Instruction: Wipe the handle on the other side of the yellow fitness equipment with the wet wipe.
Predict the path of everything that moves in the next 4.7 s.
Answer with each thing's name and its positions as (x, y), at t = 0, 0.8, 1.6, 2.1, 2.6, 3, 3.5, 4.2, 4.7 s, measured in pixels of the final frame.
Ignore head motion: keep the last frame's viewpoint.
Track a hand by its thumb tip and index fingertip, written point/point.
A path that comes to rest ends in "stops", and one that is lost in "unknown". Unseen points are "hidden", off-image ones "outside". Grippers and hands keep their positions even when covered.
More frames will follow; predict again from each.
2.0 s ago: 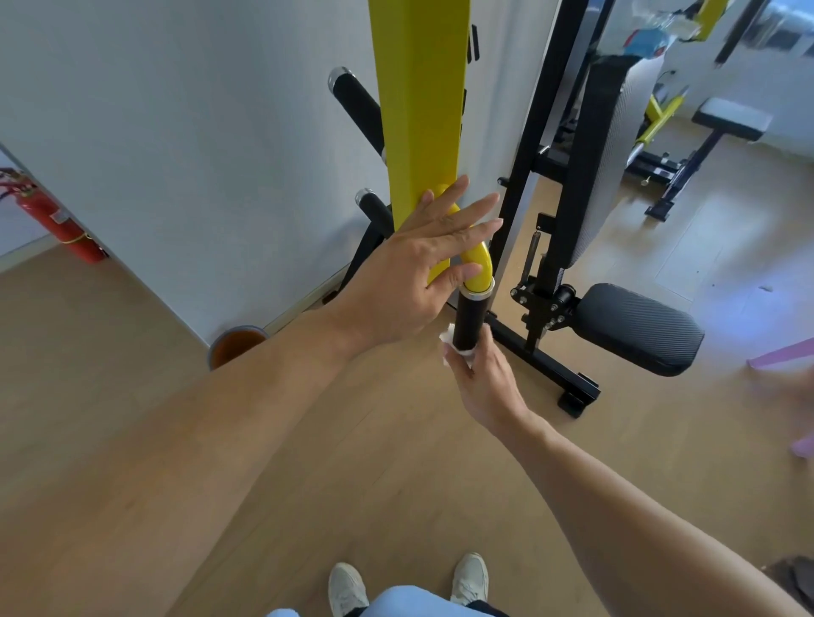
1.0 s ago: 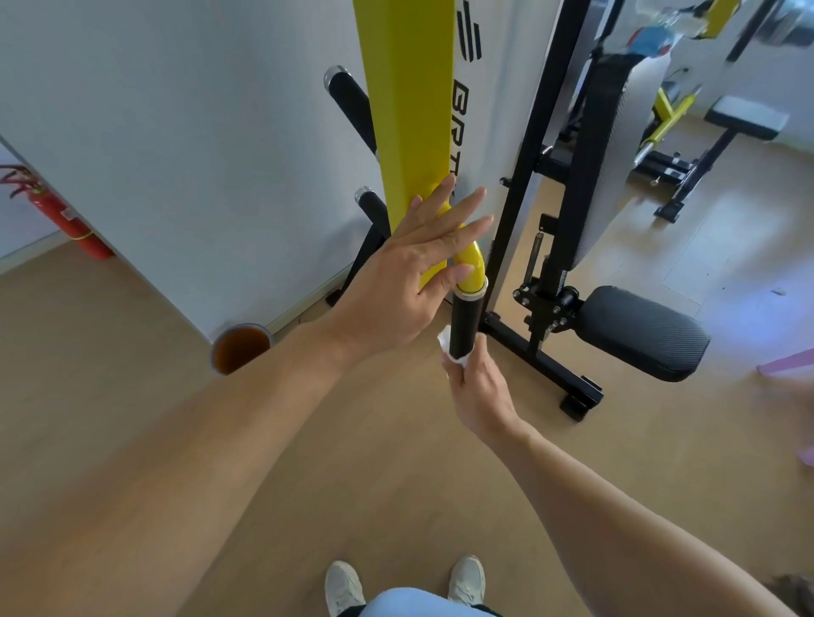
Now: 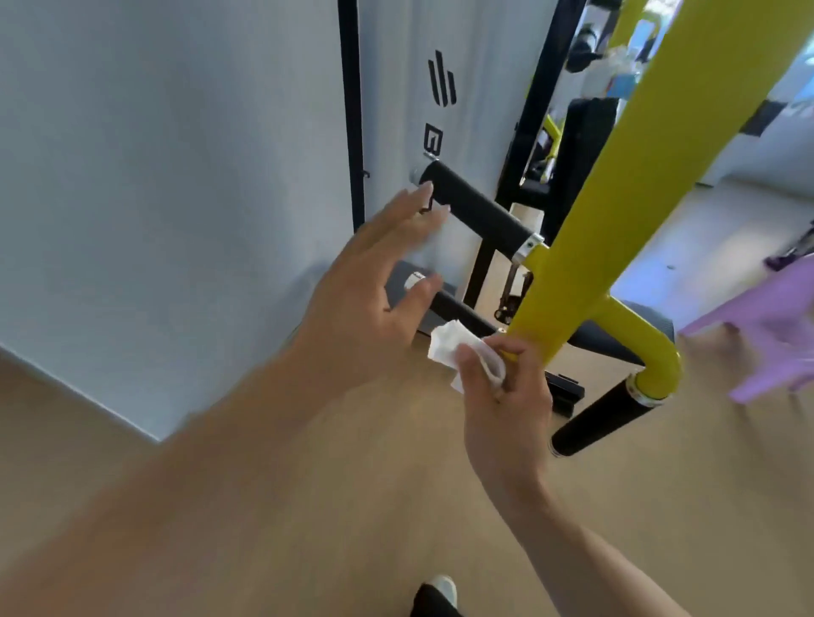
white wet wipe: (463, 350) (465, 166) (480, 210) (478, 222) (477, 235) (455, 207) (449, 179) (466, 185) (453, 184)
left hand: (440, 273)/(440, 207) (428, 166)/(446, 151) (428, 159)/(448, 146) (428, 163)/(444, 141) (433, 158)/(442, 126) (435, 160)/(447, 136) stops
right hand: (465, 345)/(478, 346) (427, 180)/(497, 158) (475, 220)/(494, 177) (480, 217)/(497, 213) (530, 222)/(505, 217) (463, 206)/(473, 167) (447, 188)/(460, 180) (444, 194)/(460, 196) (435, 192)/(461, 165)

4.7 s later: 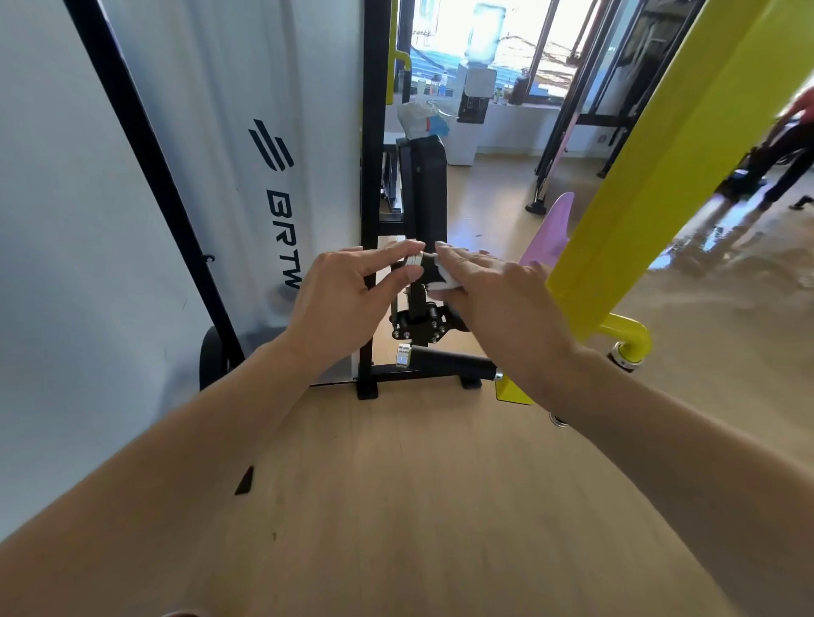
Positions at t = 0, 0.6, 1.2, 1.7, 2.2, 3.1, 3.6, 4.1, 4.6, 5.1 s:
white wet wipe: (444, 277) (429, 271) (428, 271) (464, 357) (418, 390) (414, 369) hidden hidden hidden hidden
left hand: (415, 262)/(420, 236) (416, 260)/(422, 234) (414, 262)/(422, 238) (406, 285)/(401, 250) (404, 373)/(406, 356) (406, 362)/(408, 347) (414, 359)/(415, 344) (408, 351)/(409, 340) stops
right hand: (432, 290)/(441, 257) (419, 280)/(419, 242) (413, 292)/(424, 250) (476, 355)/(468, 345) (395, 406)/(414, 358) (412, 383)/(416, 357) (477, 366)/(481, 363) (488, 360)/(496, 352) (406, 366)/(416, 344) (417, 365)/(430, 352)

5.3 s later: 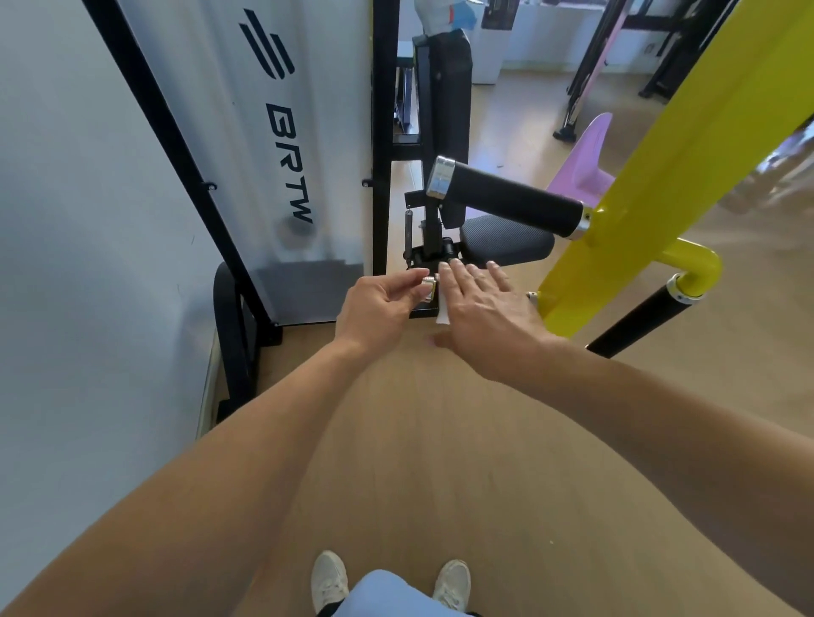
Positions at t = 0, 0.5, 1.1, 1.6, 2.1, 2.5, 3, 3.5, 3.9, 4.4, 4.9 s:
white wet wipe: (443, 305) (436, 312) (475, 317) (490, 332) (454, 325) (426, 320) (480, 335) (433, 322) (472, 328) (488, 321) (671, 400)
left hand: (431, 285)/(428, 270) (426, 284)/(424, 271) (423, 287)/(423, 275) (422, 296)/(422, 281) (420, 305)/(419, 291) (424, 308)/(421, 294) (418, 309)/(416, 292) (422, 309)/(419, 294) (426, 306)/(425, 290) (434, 300)/(432, 284) (609, 352)/(578, 283)
right hand: (432, 325)/(450, 262) (443, 304)/(438, 288) (512, 302)/(507, 310) (513, 310)/(523, 315) (482, 315)/(486, 310) (446, 320)/(443, 305) (500, 326)/(511, 319) (454, 320)/(451, 302) (491, 313)/(489, 307) (516, 310)/(516, 295) (674, 394)/(656, 412)

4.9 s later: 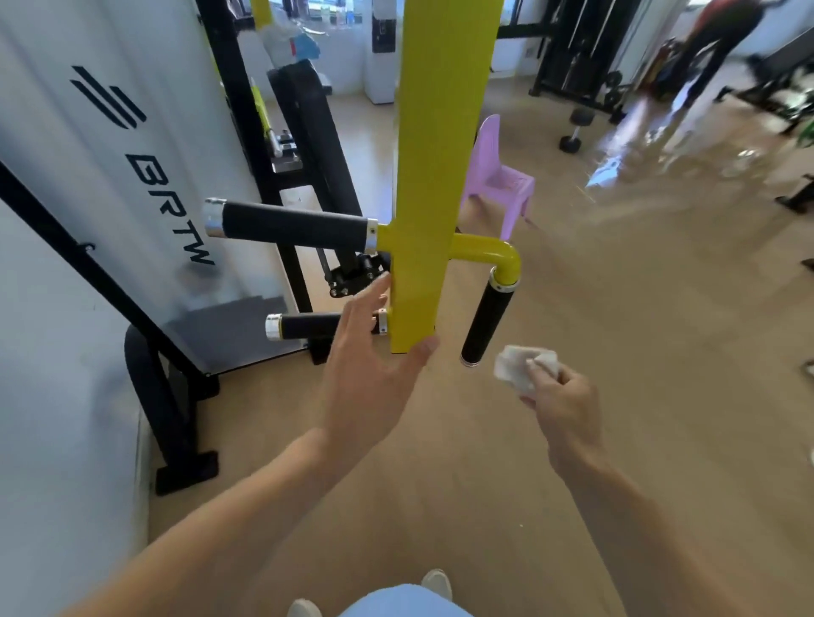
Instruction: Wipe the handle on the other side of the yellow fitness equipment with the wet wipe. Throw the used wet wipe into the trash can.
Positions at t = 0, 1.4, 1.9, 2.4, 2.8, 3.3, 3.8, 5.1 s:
white wet wipe: (523, 366) (466, 317) (469, 309) (497, 346) (333, 332) (275, 334) (274, 336) outside
left hand: (434, 336)/(395, 278) (437, 282)/(375, 231) (439, 281)/(378, 229) (433, 292)/(380, 236) (279, 310)/(269, 286) (271, 323)/(280, 302) (262, 325)/(275, 302) outside
right hand: (524, 361)/(513, 381) (455, 315)/(467, 310) (459, 307)/(468, 299) (490, 348)/(486, 341) (345, 334)/(329, 317) (266, 344)/(277, 305) (295, 333)/(286, 329) outside

